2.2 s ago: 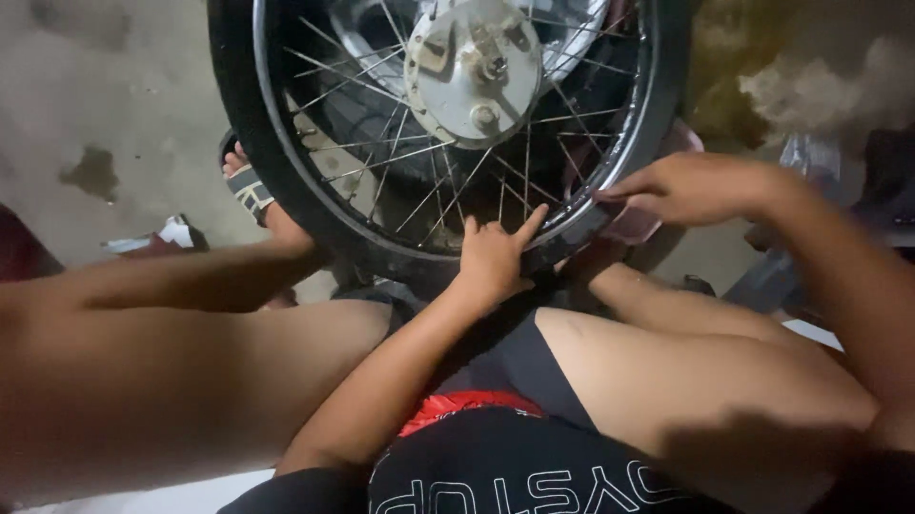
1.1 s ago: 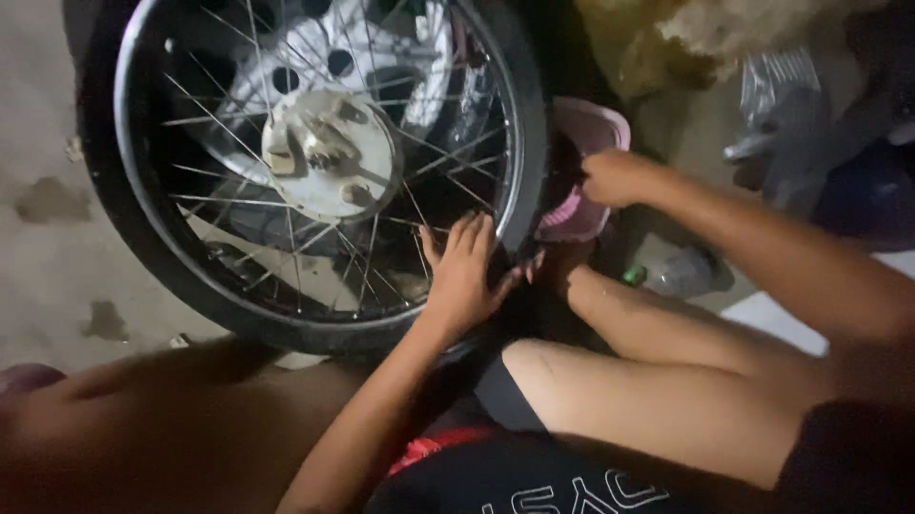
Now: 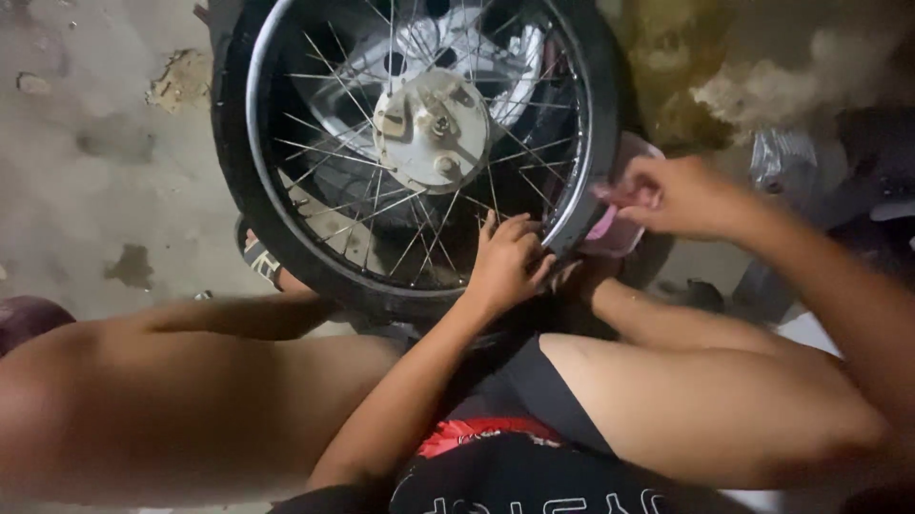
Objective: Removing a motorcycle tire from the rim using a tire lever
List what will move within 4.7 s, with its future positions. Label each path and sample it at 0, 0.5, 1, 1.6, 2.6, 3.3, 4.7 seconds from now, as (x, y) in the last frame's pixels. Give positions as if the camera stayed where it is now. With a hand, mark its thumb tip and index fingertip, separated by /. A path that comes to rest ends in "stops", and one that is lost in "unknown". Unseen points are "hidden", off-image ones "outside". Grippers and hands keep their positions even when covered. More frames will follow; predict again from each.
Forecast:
small dark red hand tool: (618, 194) (566, 211) (555, 216) (551, 221) (551, 220) (549, 226) (558, 225)
left hand: (554, 259)/(538, 251) (551, 265)/(548, 228) (540, 290)/(523, 252) (537, 304)/(504, 259) (528, 297)/(505, 260) (528, 304)/(505, 264) (523, 286)/(504, 264)
right hand: (626, 217)/(633, 195) (574, 224)/(565, 210) (575, 230)/(552, 223) (564, 236)/(560, 229) (570, 233)/(574, 234) stops

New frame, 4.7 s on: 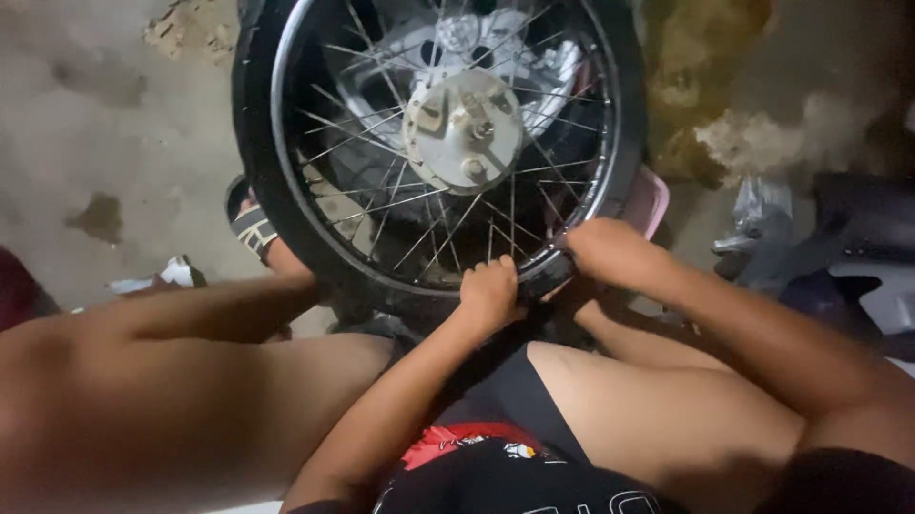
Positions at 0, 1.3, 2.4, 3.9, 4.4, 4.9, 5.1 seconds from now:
left hand: (519, 294)/(504, 270) (525, 302)/(508, 270) (530, 314)/(507, 260) (530, 316)/(506, 264) (530, 312)/(507, 261) (518, 295)/(507, 263) (528, 312)/(507, 263)

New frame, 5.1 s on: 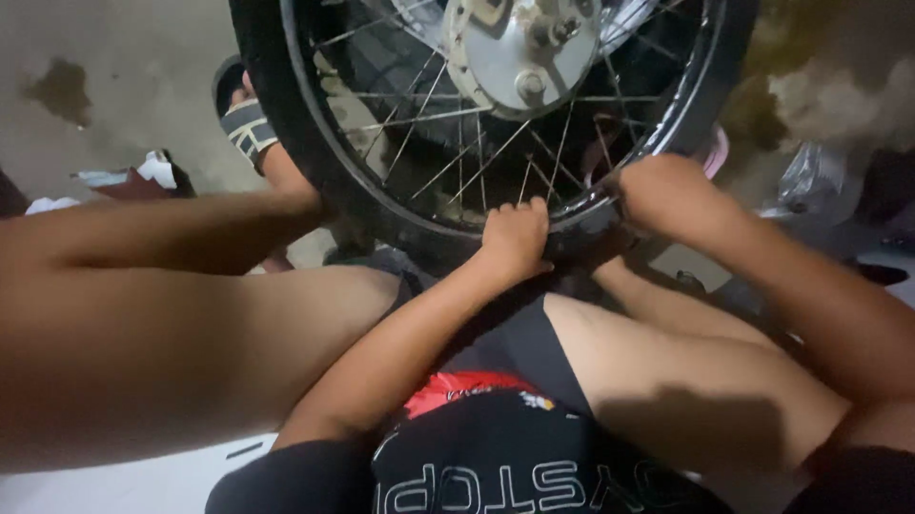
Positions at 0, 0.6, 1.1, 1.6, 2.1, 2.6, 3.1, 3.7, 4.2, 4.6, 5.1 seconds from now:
small dark red hand tool: (609, 183) (617, 187) (633, 167) (654, 188) (669, 193) (691, 199) (622, 180) (631, 162) (611, 179) stops
left hand: (551, 264)/(536, 208) (552, 268)/(533, 209) (547, 266)/(530, 209) (600, 242)/(601, 188) (595, 245)/(609, 173) (590, 251)/(596, 203) (517, 266)/(546, 200) (517, 246)/(554, 193) (518, 262)/(553, 195) (521, 239)/(558, 196) (523, 231)/(559, 198)
right hand: (625, 209)/(616, 200) (625, 204)/(620, 202) (644, 173)/(624, 164) (659, 194)/(659, 191) (651, 193)/(659, 196) (698, 214)/(672, 196) (621, 200)/(618, 194) (626, 190)/(627, 188) (625, 186)/(630, 185) (613, 195)/(613, 191) (630, 174)/(635, 184)

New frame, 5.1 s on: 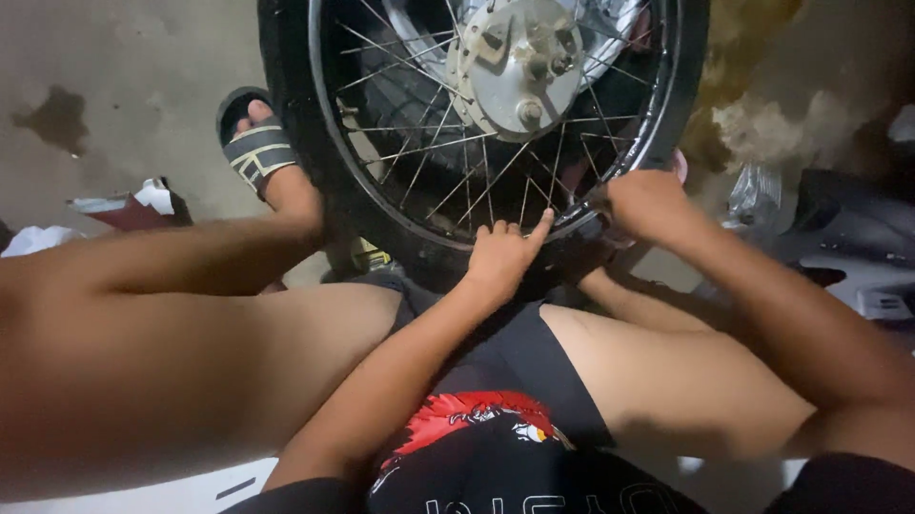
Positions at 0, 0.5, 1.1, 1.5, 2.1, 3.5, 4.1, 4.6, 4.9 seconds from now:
small dark red hand tool: (598, 196) (611, 190) (615, 178) (614, 169) (610, 180) (645, 181) (607, 172) stops
left hand: (517, 248)/(549, 216) (517, 251)/(550, 217) (513, 259)/(546, 212) (511, 276)/(540, 212) (511, 281)/(539, 212) (587, 258)/(601, 200) (577, 256)/(595, 202) (553, 257)/(596, 203) (548, 258)/(594, 203)
right hand: (614, 190)/(618, 199) (616, 204)/(624, 207) (620, 194)/(623, 194) (624, 181)/(630, 189) (621, 192)/(626, 197) (652, 188)/(638, 176) (610, 195)/(613, 193) (610, 195)/(617, 193) (616, 188)/(597, 180)

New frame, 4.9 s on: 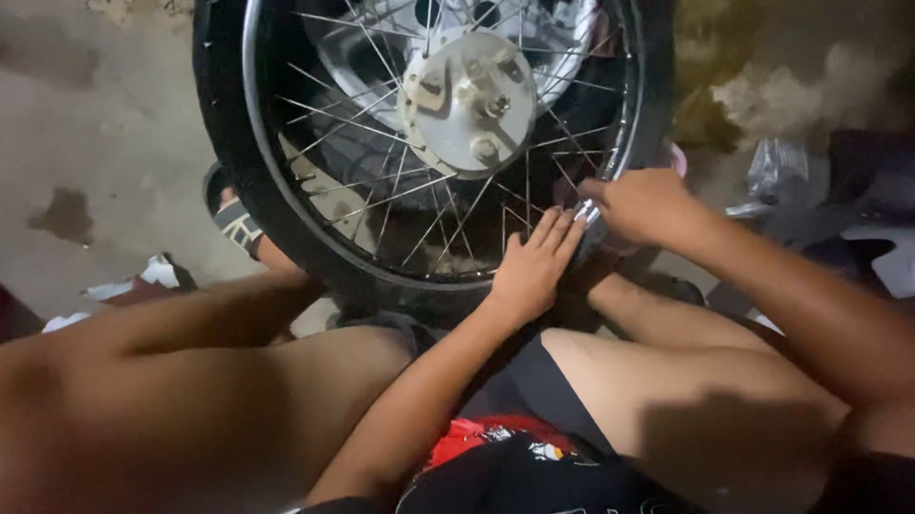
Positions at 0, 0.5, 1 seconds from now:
left hand: (545, 277)/(584, 217) (549, 280)/(580, 218) (571, 276)/(583, 217)

